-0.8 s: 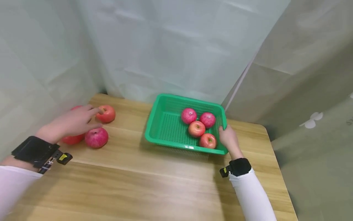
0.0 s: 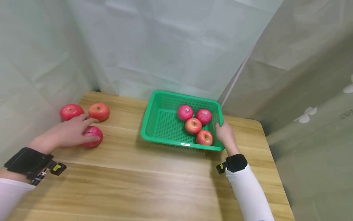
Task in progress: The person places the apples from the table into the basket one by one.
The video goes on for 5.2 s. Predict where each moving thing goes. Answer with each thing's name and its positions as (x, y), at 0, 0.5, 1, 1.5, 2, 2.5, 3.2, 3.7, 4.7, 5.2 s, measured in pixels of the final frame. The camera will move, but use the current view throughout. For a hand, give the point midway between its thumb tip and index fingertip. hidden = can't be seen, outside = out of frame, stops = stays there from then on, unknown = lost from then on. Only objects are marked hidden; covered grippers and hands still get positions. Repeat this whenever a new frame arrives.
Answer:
pinkish-red apple: (92, 136) (92, 136) (93, 136) (93, 136) (94, 137) (94, 137) (94, 137) (95, 137) (94, 139) (101, 131)
left hand: (90, 131) (92, 133) (93, 134) (96, 136) (95, 137) (94, 138) (94, 138) (95, 138) (95, 139) (100, 131)

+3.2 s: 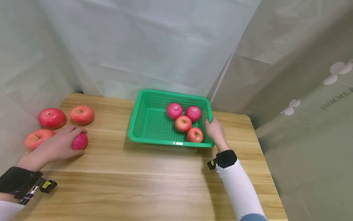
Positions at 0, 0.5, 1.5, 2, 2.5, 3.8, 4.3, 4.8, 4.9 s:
pinkish-red apple: (78, 141) (79, 141) (78, 143) (86, 135) (100, 125) (126, 116) (135, 117) (147, 120) (151, 120)
left hand: (78, 142) (79, 143) (79, 144) (84, 135) (97, 125) (121, 116) (133, 116) (148, 121) (151, 121)

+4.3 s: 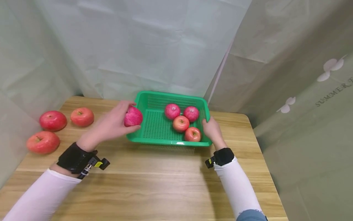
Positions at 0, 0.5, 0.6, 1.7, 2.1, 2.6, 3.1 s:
pinkish-red apple: (133, 117) (144, 120) (148, 120) (168, 126) (171, 126) (171, 128) (170, 131)
left hand: (130, 116) (145, 121) (149, 121) (169, 128) (171, 127) (172, 128) (170, 131)

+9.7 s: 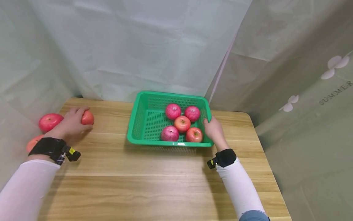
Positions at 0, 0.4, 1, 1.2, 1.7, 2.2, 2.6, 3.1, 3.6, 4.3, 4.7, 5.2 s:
orange-red apple: (84, 118) (84, 119) (85, 119) (85, 119) (85, 119) (84, 117) (96, 112) (114, 107) (119, 106) (129, 104) (140, 104) (148, 108)
left hand: (83, 118) (83, 118) (82, 118) (83, 119) (83, 119) (83, 117) (94, 112) (112, 106) (117, 104) (126, 103) (137, 104) (146, 108)

